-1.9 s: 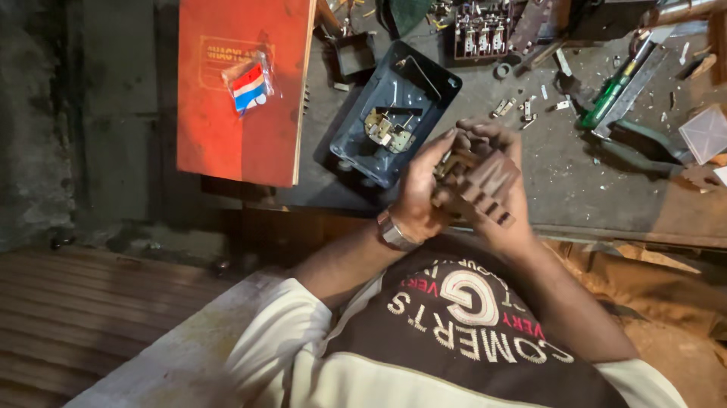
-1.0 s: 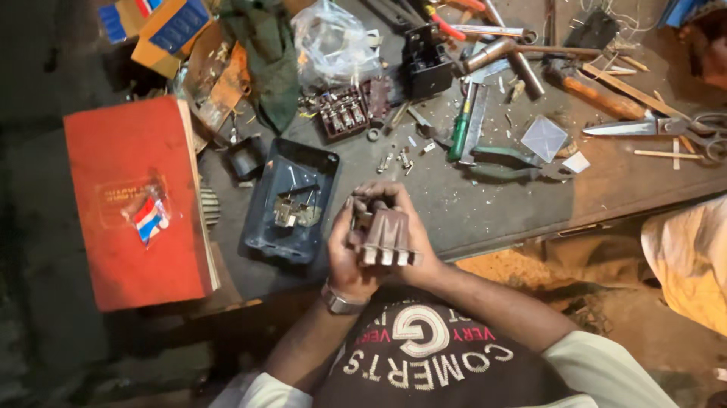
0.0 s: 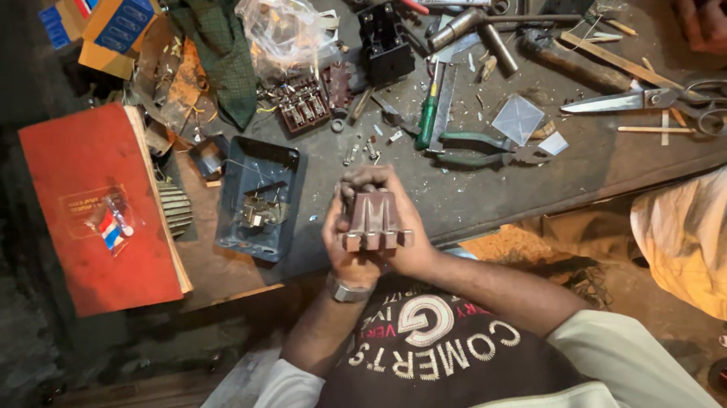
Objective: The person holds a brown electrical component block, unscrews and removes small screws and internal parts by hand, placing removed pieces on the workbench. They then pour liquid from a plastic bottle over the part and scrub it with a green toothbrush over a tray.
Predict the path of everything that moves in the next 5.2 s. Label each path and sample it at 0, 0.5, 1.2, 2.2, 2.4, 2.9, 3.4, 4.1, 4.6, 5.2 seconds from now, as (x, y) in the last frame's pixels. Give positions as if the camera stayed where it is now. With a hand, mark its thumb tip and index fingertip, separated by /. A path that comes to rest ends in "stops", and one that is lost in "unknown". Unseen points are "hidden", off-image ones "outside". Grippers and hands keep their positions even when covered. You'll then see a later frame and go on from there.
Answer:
brown ribbed electrical block with metal frame: (374, 219) (354, 215) (338, 206) (347, 224) (348, 221) (329, 222) (310, 231) (391, 315) (237, 255) (260, 255)
small dark and copper coil part: hidden hidden hidden hidden hidden hidden hidden hidden (488, 218) (379, 215)
left hand: (330, 187)/(343, 183) (318, 196)/(334, 191) (299, 185)/(310, 181) (303, 203)/(314, 200) (299, 201)/(312, 205) (287, 199)/(296, 193) (263, 209)/(274, 214) (262, 256)/(279, 295) (187, 248)/(201, 244) (213, 238)/(222, 241)
right hand: (352, 229)/(360, 181) (327, 228)/(342, 188) (319, 203)/(327, 181) (314, 222)/(322, 188) (311, 218)/(324, 184) (300, 225)/(311, 190) (295, 270)/(314, 214) (394, 233)/(402, 232) (459, 209)/(484, 200) (385, 231)/(393, 213)

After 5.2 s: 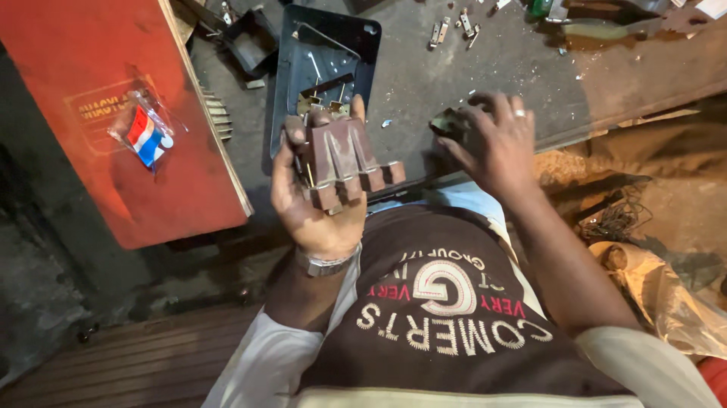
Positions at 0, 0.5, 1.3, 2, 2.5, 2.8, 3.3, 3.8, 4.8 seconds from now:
brown ribbed electrical block with metal frame: (344, 161) (372, 151) (426, 147) (440, 157) (434, 158) (422, 158) (416, 154) (429, 148) (427, 143)
small dark and copper coil part: (451, 124) (486, 137) (440, 192) hidden hidden hidden hidden hidden hidden
left hand: (284, 141)/(298, 143) (310, 119)/(329, 130) (371, 118)/(390, 124) (383, 123)/(406, 132) (381, 124)/(403, 133) (362, 124)/(385, 133) (354, 122)/(380, 131) (364, 119)/(389, 131) (366, 116)/(391, 125)
right hand: (457, 143)/(469, 121) (496, 143)/(496, 138) (445, 199)/(455, 196) (421, 187)/(422, 182) (416, 188)/(424, 183) (418, 184)/(425, 179) (430, 185)/(429, 171) (421, 170)/(426, 149) (409, 182)/(414, 156)

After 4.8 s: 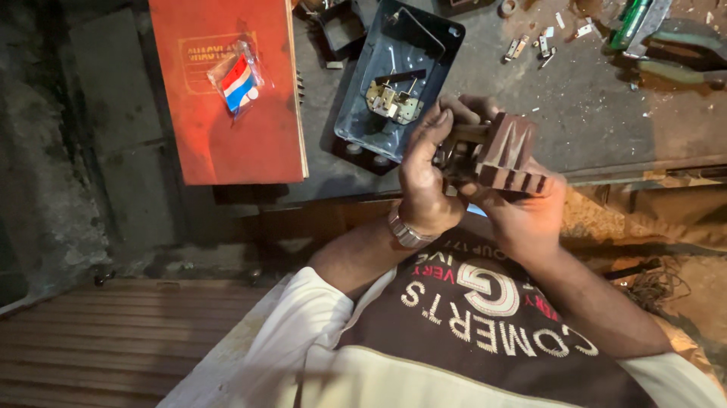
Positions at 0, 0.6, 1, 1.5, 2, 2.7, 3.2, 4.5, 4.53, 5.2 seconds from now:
brown ribbed electrical block with metal frame: (498, 153) (499, 150) (496, 144) (493, 154) (478, 151) (489, 145) (495, 149) (503, 157) (503, 155) (486, 153)
left hand: (446, 116)/(468, 128) (441, 117)/(465, 129) (434, 113)/(461, 125) (429, 116)/(455, 127) (413, 113)/(441, 126) (428, 108)/(453, 123) (436, 114)/(463, 128) (433, 110)/(478, 124) (433, 112)/(478, 126) (426, 110)/(468, 121)
right hand: (468, 189)/(479, 165) (476, 191)/(487, 186) (474, 197)/(477, 191) (470, 199)/(479, 194) (497, 202)/(490, 196) (478, 187)/(479, 147) (468, 190)/(470, 168) (468, 186)/(477, 174) (468, 187)/(476, 174) (461, 190)/(465, 182)

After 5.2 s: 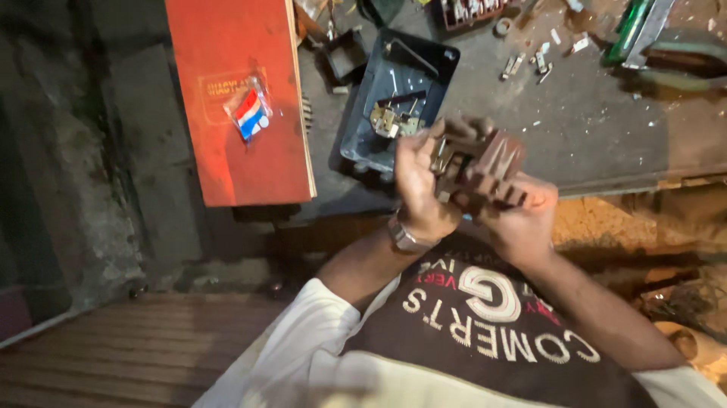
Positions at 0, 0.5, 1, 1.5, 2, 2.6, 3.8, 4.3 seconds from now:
brown ribbed electrical block with metal frame: (485, 168) (486, 162) (487, 171) (492, 169) (486, 171) (493, 153) (486, 153) (481, 148)
left hand: (425, 129)/(465, 138) (416, 126)/(460, 132) (417, 130)/(456, 140) (425, 134)/(461, 145) (413, 124)/(448, 141) (418, 142)/(435, 125) (428, 136)/(441, 127) (423, 132)/(438, 121)
right hand: (464, 204)/(466, 196) (469, 195)/(479, 193) (492, 202)/(487, 191) (472, 208)/(474, 196) (479, 204)/(481, 195) (496, 186)/(480, 173) (475, 179)/(473, 158) (480, 169)/(473, 158)

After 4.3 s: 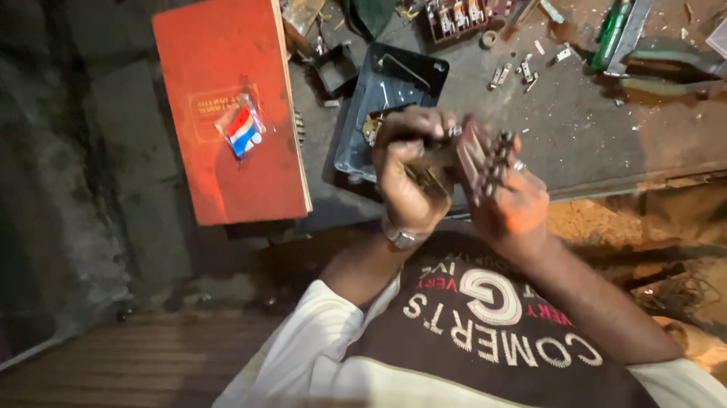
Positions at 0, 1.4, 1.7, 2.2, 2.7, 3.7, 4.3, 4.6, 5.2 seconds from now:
brown ribbed electrical block with metal frame: (471, 160) (474, 166) (476, 166) (478, 164) (469, 155) (600, 186) (681, 221) (658, 217) (645, 221)
small dark and copper coil part: hidden hidden hidden hidden hidden (661, 151) (676, 146) (661, 147) (633, 148)
left hand: (415, 145)/(429, 135) (416, 150)/(428, 139) (417, 155)/(431, 144) (416, 155)/(430, 144) (410, 143)/(423, 133) (556, 136)/(576, 130) (671, 157)/(684, 127) (637, 154)/(640, 135) (618, 161)/(621, 146)
right hand: (471, 180)/(464, 169) (476, 187)/(471, 171) (465, 195)/(458, 168) (465, 193)/(452, 173) (468, 203)/(467, 197) (663, 169)/(673, 136) (694, 139)/(696, 125) (660, 161)/(652, 130) (649, 163)/(655, 137)

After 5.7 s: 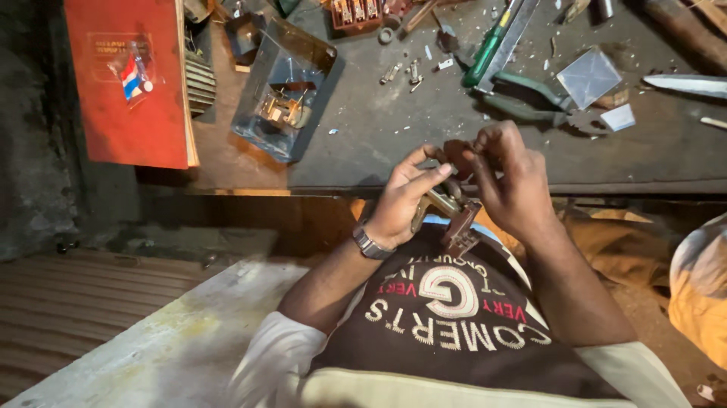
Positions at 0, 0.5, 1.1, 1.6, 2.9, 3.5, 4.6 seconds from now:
brown ribbed electrical block with metal frame: (457, 219) (358, 125) (389, 149) (483, 216) (480, 184) (459, 167) (438, 167)
small dark and copper coil part: (458, 155) (434, 164) hidden hidden hidden hidden hidden
left hand: (443, 165)/(448, 157) (320, 102)/(331, 101) (341, 108)/(352, 103) (445, 168)/(456, 166) (450, 137)/(460, 143) (427, 120)/(438, 127) (398, 133)/(409, 132)
right hand: (470, 155)/(486, 146) (444, 159)/(453, 154) (383, 191)/(393, 196) (439, 205)/(460, 199) (439, 194)/(440, 170) (427, 176)/(429, 156) (407, 184)/(405, 165)

